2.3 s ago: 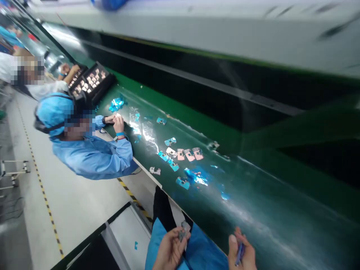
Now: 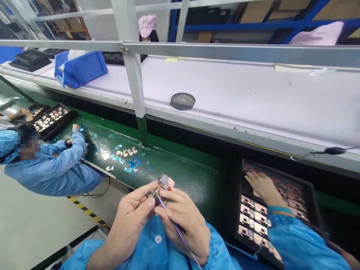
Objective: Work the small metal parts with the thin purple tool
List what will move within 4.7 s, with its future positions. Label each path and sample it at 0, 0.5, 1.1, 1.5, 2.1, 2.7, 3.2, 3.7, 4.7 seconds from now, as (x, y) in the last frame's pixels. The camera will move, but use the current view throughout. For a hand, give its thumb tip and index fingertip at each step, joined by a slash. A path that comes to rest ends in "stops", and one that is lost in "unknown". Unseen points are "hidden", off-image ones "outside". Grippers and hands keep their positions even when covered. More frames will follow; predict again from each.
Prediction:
thin purple tweezers: (178, 231) (178, 229) (168, 228) (173, 238) (178, 235) (176, 186) (144, 171) (148, 168) (172, 172)
small circuit board with metal shields: (160, 188) (162, 185) (159, 189) (161, 193) (163, 192) (133, 175) (126, 193) (129, 185) (136, 170)
left hand: (158, 197)/(160, 181) (160, 192)/(163, 178) (156, 196)/(160, 181) (159, 201)/(163, 184) (161, 198)/(164, 182) (131, 178)/(132, 171) (128, 182)/(129, 185) (137, 171)/(135, 168) (135, 162)/(138, 166)
right hand: (161, 208)/(164, 219) (161, 201)/(162, 210) (157, 205)/(153, 215) (160, 211)/(156, 220) (167, 209)/(160, 214) (165, 175)/(166, 178) (141, 170)/(141, 170) (141, 170)/(142, 170) (174, 168)/(169, 169)

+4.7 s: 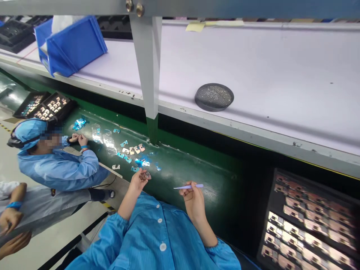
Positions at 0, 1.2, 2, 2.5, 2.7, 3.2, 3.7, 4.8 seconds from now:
thin purple tweezers: (189, 187) outside (90, 184) (61, 184) (57, 186) (51, 190) (50, 190) (68, 200)
small circuit board with metal shields: (145, 176) (188, 225) (94, 157) (72, 157) (68, 158) (62, 162) (58, 164) (74, 169)
left hand: (144, 167)/(147, 170) (197, 233)/(184, 193) (97, 162)/(106, 152) (76, 162)/(89, 150) (72, 162)/(84, 152) (63, 164)/(79, 156) (56, 166)/(75, 157) (74, 173)/(89, 160)
right hand: (192, 183)/(185, 182) (205, 252)/(218, 263) (94, 174)/(87, 169) (70, 174)/(59, 168) (65, 175)/(56, 170) (62, 178)/(50, 174) (59, 180)/(48, 177) (77, 186)/(68, 182)

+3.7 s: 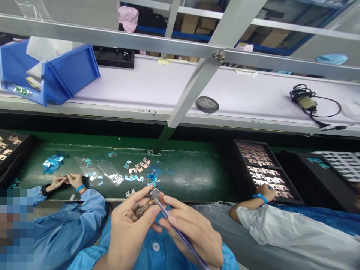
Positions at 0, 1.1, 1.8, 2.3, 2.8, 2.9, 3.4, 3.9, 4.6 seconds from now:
thin purple tweezers: (181, 235) (207, 231) (302, 222) (317, 219) (326, 223) (327, 225) (325, 232) (287, 212) (263, 217)
small circuit board with metal shields: (148, 203) (172, 197) (244, 192) (267, 188) (267, 192) (267, 194) (265, 198) (254, 197) (227, 189)
left hand: (161, 203)/(153, 188) (187, 197)/(172, 182) (259, 194)/(229, 179) (290, 189)/(250, 176) (275, 198)/(242, 179) (274, 199)/(242, 181) (274, 202)/(243, 185) (264, 199)/(234, 187) (238, 190)/(215, 184)
right hand: (166, 222)/(166, 221) (187, 214)/(189, 211) (269, 208)/(278, 205) (286, 205)/(304, 203) (293, 209)/(309, 206) (294, 212)/(312, 209) (288, 215)/(311, 216) (276, 215)/(293, 212) (241, 203)/(250, 201)

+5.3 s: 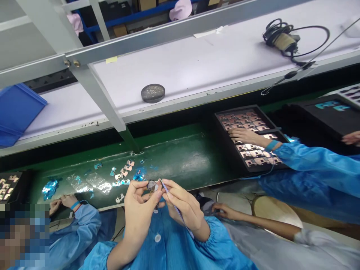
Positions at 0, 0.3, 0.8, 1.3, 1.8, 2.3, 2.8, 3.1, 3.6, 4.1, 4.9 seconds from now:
thin purple tweezers: (175, 206) (172, 205) (151, 174) (157, 158) (169, 156) (174, 163) (174, 172) (169, 172) (171, 176) (169, 182) (175, 169)
small circuit board with metal shields: (153, 187) (148, 186) (124, 168) (133, 152) (141, 151) (144, 155) (144, 166) (140, 167) (143, 168) (146, 169) (151, 162)
left hand: (161, 189)/(146, 186) (156, 188)/(141, 186) (129, 166)/(120, 168) (140, 151)/(131, 155) (148, 150)/(137, 154) (152, 155)/(141, 158) (151, 161)/(148, 160) (146, 163)/(143, 161) (149, 164)/(145, 162) (154, 165)/(151, 164) (155, 158)/(151, 160)
right hand: (166, 198)/(165, 195) (164, 191)/(162, 192) (139, 171)/(138, 168) (145, 159)/(144, 152) (157, 155)/(158, 151) (161, 161)/(161, 158) (164, 165)/(163, 162) (156, 169)/(156, 166) (157, 171)/(156, 169) (161, 176)/(158, 174) (162, 167)/(163, 164)

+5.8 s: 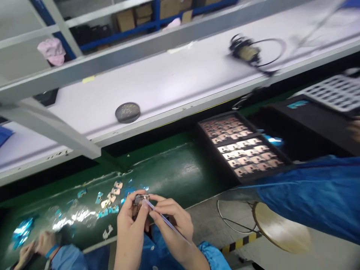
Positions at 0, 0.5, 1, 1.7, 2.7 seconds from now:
thin purple tweezers: (168, 223) outside outside outside (216, 249)
small circuit board with metal shields: (141, 202) (187, 225) (227, 246) (192, 241) (168, 214)
right hand: (151, 216)/(152, 216) (204, 241)/(208, 252) outside outside (194, 226)/(198, 243)

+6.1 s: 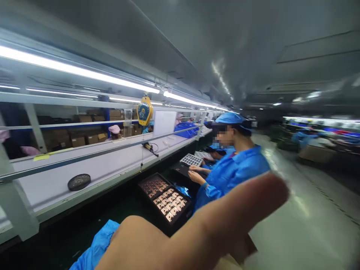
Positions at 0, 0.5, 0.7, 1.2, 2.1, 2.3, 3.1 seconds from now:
thin purple tweezers: hidden (168, 217) (137, 216) (119, 228) (110, 238) (113, 238) (116, 240)
small circuit board with metal shields: hidden (146, 221) (109, 235) (85, 257) (82, 253) (85, 252) (91, 250)

